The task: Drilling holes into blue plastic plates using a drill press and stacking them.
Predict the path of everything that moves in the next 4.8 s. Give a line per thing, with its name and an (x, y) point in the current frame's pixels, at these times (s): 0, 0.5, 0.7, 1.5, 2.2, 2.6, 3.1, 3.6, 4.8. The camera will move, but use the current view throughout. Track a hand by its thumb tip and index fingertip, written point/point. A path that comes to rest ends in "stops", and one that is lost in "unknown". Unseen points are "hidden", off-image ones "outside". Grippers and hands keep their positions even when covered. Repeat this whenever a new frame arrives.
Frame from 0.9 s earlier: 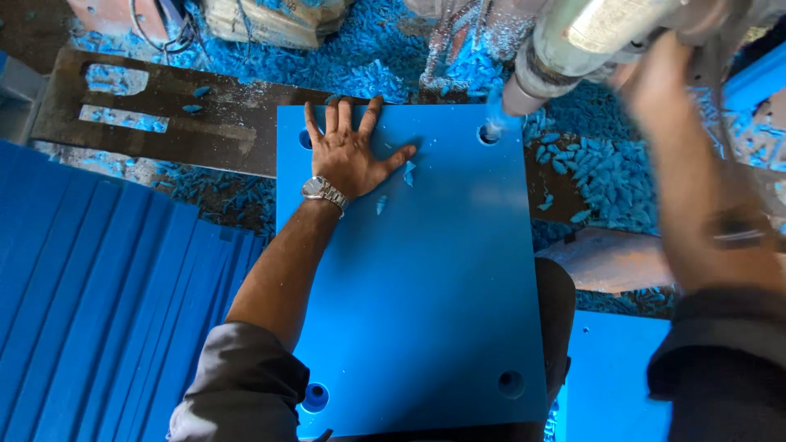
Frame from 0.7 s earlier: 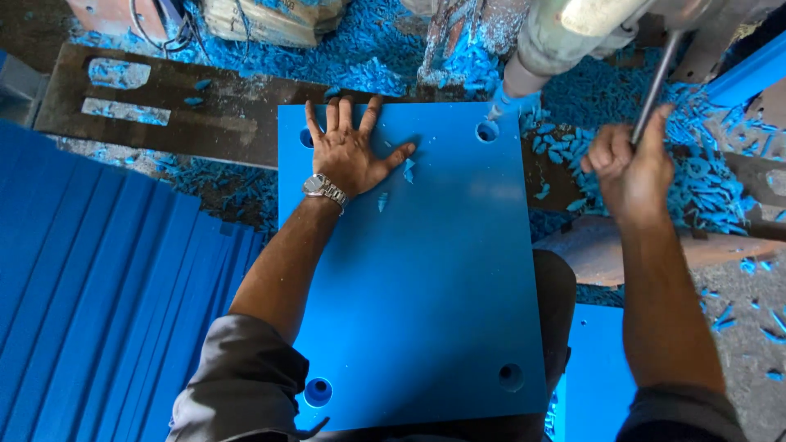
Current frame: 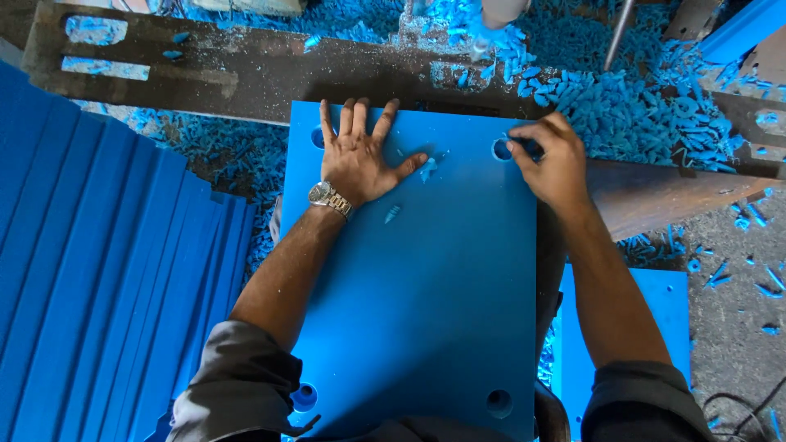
small ring-shaped blue plastic shaving: hidden hidden hidden hidden hidden hidden (508, 150) (510, 152) (593, 190)
right hand: (509, 143)/(515, 132) (510, 140)/(513, 135) (505, 145)/(512, 138) (510, 138)/(518, 138) (523, 129)/(524, 124) (520, 145)/(526, 139) (526, 143)/(527, 137) (511, 144)/(517, 140) (595, 179)/(586, 182)

